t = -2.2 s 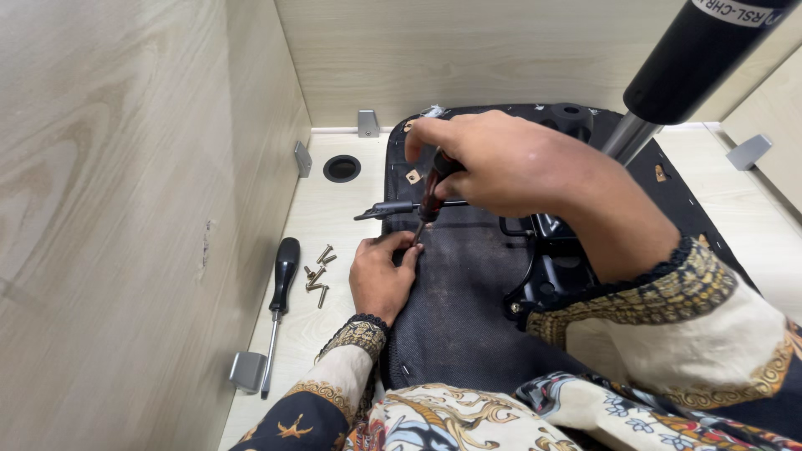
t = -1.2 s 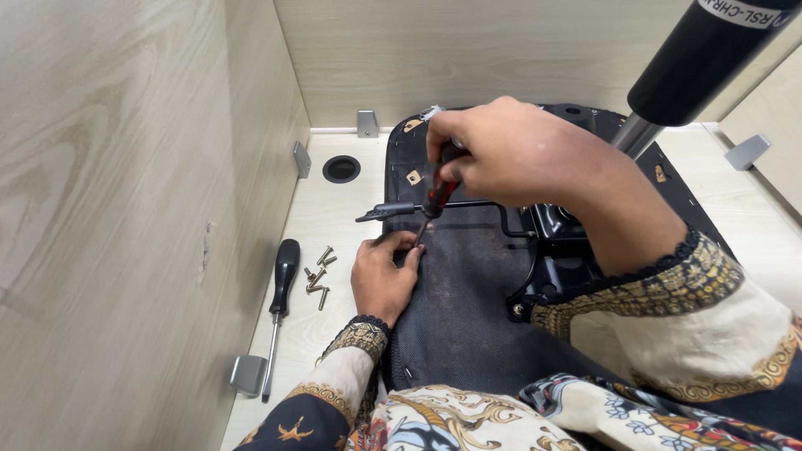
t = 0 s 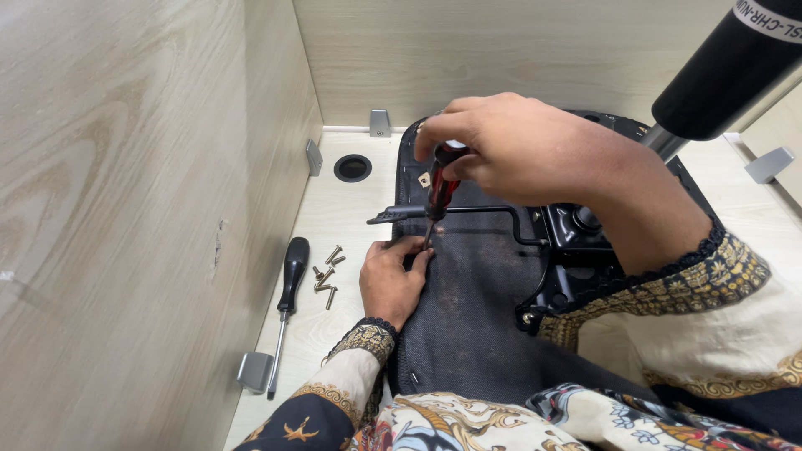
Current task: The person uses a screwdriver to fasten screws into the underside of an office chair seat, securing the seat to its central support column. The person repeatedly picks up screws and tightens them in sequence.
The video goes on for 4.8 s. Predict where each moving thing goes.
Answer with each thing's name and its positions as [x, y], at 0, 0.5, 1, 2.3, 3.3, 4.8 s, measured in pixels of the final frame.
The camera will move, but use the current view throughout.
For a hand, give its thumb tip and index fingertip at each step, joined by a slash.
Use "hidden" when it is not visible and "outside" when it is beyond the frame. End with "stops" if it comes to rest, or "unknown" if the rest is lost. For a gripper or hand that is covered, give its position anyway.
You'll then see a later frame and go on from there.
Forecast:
red and black handled screwdriver: [440, 197] [445, 200] [449, 197] [440, 199] [460, 198] [453, 196]
right hand: [447, 179]/[428, 158] [426, 157]/[488, 174] [428, 152]/[480, 145] [431, 169]/[465, 143] [461, 155]/[467, 135] [449, 149]/[502, 160]

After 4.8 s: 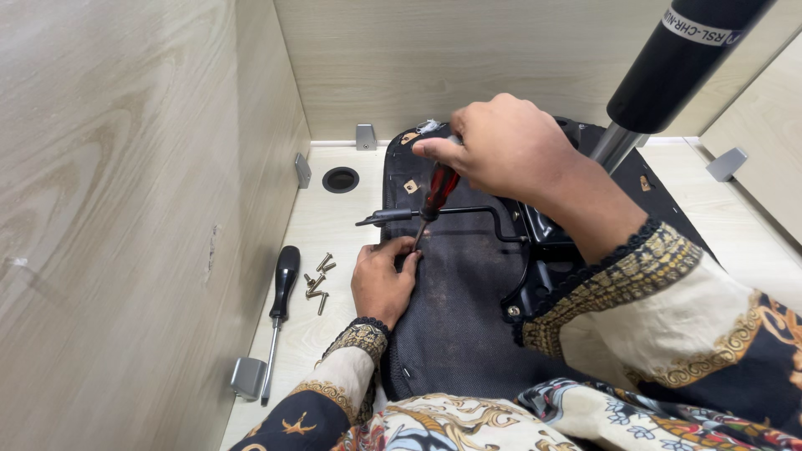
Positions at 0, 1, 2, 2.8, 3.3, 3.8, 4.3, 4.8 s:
right hand: [432, 152]/[481, 160] [410, 171]/[443, 160] [445, 175]/[418, 156] [440, 177]/[482, 190] [435, 176]/[457, 170] [439, 197]/[433, 172] [441, 187]/[461, 160] [420, 171]/[473, 177]

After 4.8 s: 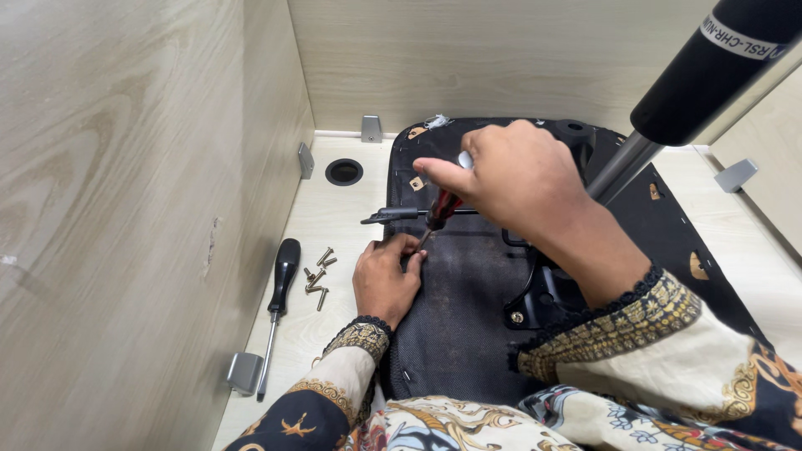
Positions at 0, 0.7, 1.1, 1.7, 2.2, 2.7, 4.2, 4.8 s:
right hand: [428, 168]/[483, 177] [435, 162]/[490, 182] [491, 187]/[474, 172] [479, 203]/[458, 176] [464, 171]/[504, 180] [469, 192]/[468, 166] [433, 155]/[472, 173] [439, 188]/[479, 166]

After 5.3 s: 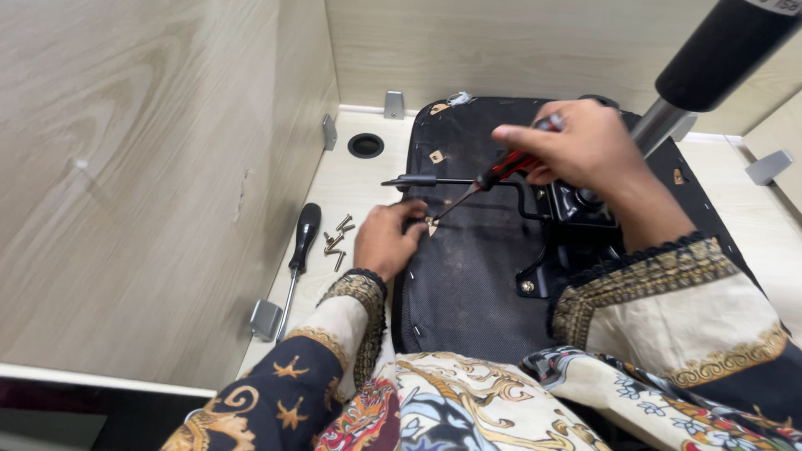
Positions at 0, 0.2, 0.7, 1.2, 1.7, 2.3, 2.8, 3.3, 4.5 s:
red and black handled screwdriver: [499, 172] [499, 147] [452, 145] [471, 132] [499, 109] [516, 108] [501, 104] [497, 91] [489, 83]
brass screw: hidden hidden hidden hidden [388, 133] [440, 139] stops
left hand: [423, 225]/[422, 208] [377, 228]/[372, 211] [352, 220]/[346, 198] [352, 222]/[358, 209] [381, 125]/[381, 111] [435, 140]/[446, 129] [440, 145]/[447, 136] [441, 147]/[445, 139] [447, 152]/[436, 144]
right hand: [501, 131]/[532, 149] [546, 83]/[549, 113] [495, 111]/[499, 133] [506, 104]/[509, 118] [527, 78]/[536, 87] [532, 85]/[545, 88] [510, 85]/[525, 83] [506, 66]/[524, 56] [491, 62]/[513, 37]

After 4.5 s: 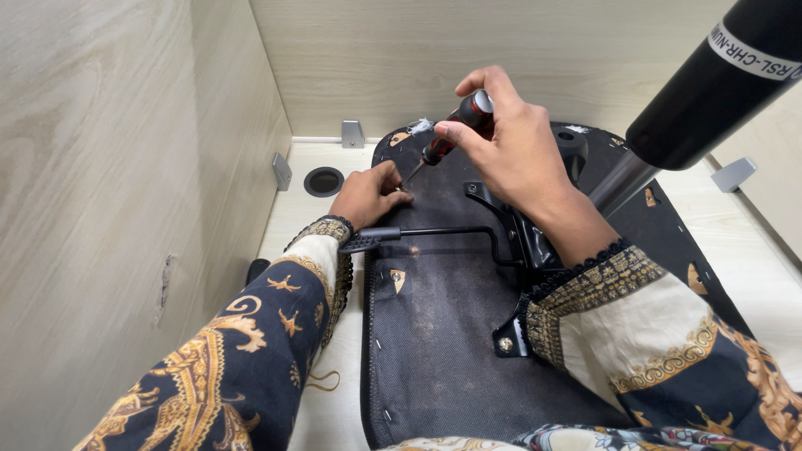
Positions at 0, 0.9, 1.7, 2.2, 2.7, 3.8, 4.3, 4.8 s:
red and black handled screwdriver: [441, 145] [427, 126] [425, 128] [418, 129] [421, 142] [435, 135] [424, 132] [422, 125]
left hand: [408, 199]/[395, 190] [401, 196]/[401, 178] [402, 193]/[405, 165] [403, 190]/[411, 178] [397, 197]/[401, 187] [403, 194]/[405, 187] [406, 195]/[395, 189] [408, 197]/[405, 183]
right hand: [441, 124]/[464, 94] [446, 109]/[427, 83] [413, 98]/[445, 79] [411, 113]/[418, 80] [441, 138]/[425, 122] [425, 107]/[439, 67] [403, 98]/[451, 76] [415, 89]/[457, 102]

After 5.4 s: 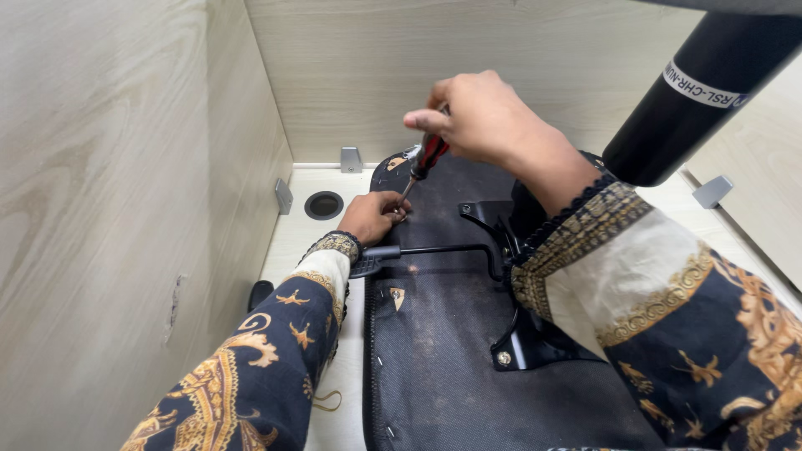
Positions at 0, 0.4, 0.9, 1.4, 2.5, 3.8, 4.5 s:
right hand: [411, 124]/[437, 121] [401, 128]/[446, 142] [397, 123]/[430, 109] [420, 141]/[408, 127] [427, 140]/[412, 119] [413, 146]/[411, 113] [424, 138]/[409, 123]

